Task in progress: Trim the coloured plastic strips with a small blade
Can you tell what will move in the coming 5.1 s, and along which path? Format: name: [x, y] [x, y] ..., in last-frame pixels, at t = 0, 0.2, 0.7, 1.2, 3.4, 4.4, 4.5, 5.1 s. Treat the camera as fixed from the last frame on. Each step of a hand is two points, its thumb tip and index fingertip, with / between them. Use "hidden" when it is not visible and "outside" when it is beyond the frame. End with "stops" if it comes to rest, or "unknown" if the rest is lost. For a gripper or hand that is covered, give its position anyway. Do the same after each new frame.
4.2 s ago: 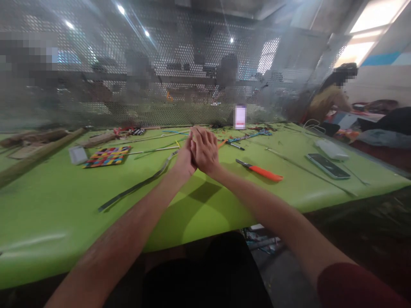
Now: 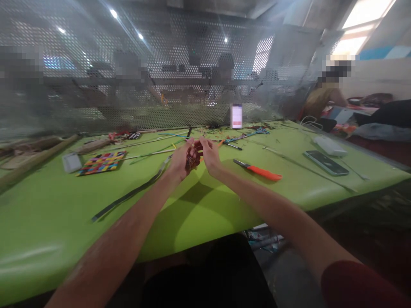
small ball of coloured plastic strips: [193, 157] [193, 157] [194, 161] hidden [183, 157] [194, 157] [191, 157] [187, 152]
left hand: [192, 132]/[189, 152] [195, 133]/[193, 150] [199, 142]/[200, 149] [203, 143]/[202, 152] unknown
right hand: [198, 132]/[194, 145] [196, 135]/[194, 148] [194, 140]/[192, 150] [199, 141]/[194, 151] [183, 147]/[173, 145] [203, 134]/[201, 135] [200, 136]/[198, 137] [184, 147]/[185, 151]

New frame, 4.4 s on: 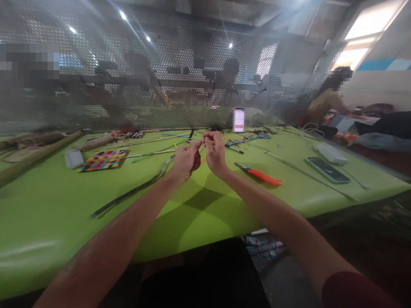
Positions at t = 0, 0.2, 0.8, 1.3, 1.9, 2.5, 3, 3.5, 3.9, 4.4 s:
small ball of coloured plastic strips: [195, 159] [193, 159] [189, 153] hidden hidden hidden hidden hidden hidden hidden
left hand: [203, 139]/[194, 155] [199, 138]/[190, 154] [186, 131]/[210, 135] unknown
right hand: [206, 137]/[204, 137] [202, 139]/[200, 139] [186, 149]/[187, 152] [174, 157]/[177, 164] [171, 154]/[181, 161] [177, 155]/[181, 160] [184, 146]/[185, 132] [193, 145]/[192, 139] [191, 152]/[186, 139] [191, 147]/[190, 137]

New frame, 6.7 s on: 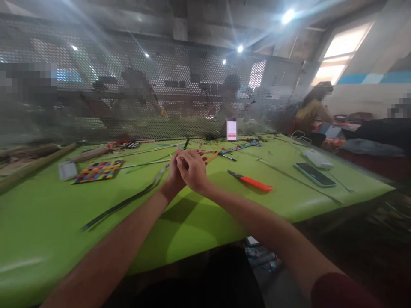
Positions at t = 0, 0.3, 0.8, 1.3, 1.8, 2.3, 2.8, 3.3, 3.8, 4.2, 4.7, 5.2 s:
small ball of coloured plastic strips: hidden [186, 155] hidden hidden hidden [182, 160] [181, 161] [180, 163] [179, 164] [182, 160] hidden hidden
left hand: [184, 143]/[199, 145] [185, 145]/[196, 147] [192, 147]/[197, 150] [198, 153]/[199, 152] [194, 154]/[197, 153] [178, 141]/[196, 146] unknown
right hand: [176, 156]/[177, 159] [183, 151]/[185, 142] [191, 153]/[186, 149] [194, 149]/[188, 152] [193, 150]/[186, 151] [180, 159]/[176, 152] [174, 158]/[180, 166] [172, 160]/[175, 166] [177, 153]/[176, 160] [185, 150]/[181, 141] [187, 155]/[179, 145] [185, 157]/[179, 154]

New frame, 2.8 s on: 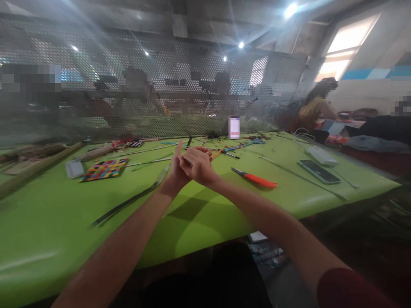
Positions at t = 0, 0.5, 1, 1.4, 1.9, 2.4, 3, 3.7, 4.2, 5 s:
small ball of coloured plastic strips: [185, 160] [185, 161] [184, 162] [187, 159] hidden hidden [195, 159] [191, 161] [189, 162] hidden
right hand: [179, 156]/[185, 164] [177, 159]/[180, 164] [182, 151]/[181, 159] [189, 148]/[185, 140] [192, 153]/[184, 144] [190, 156]/[184, 153] [200, 145]/[197, 143] [192, 150]/[187, 148] [195, 148]/[191, 146] [179, 158]/[182, 165]

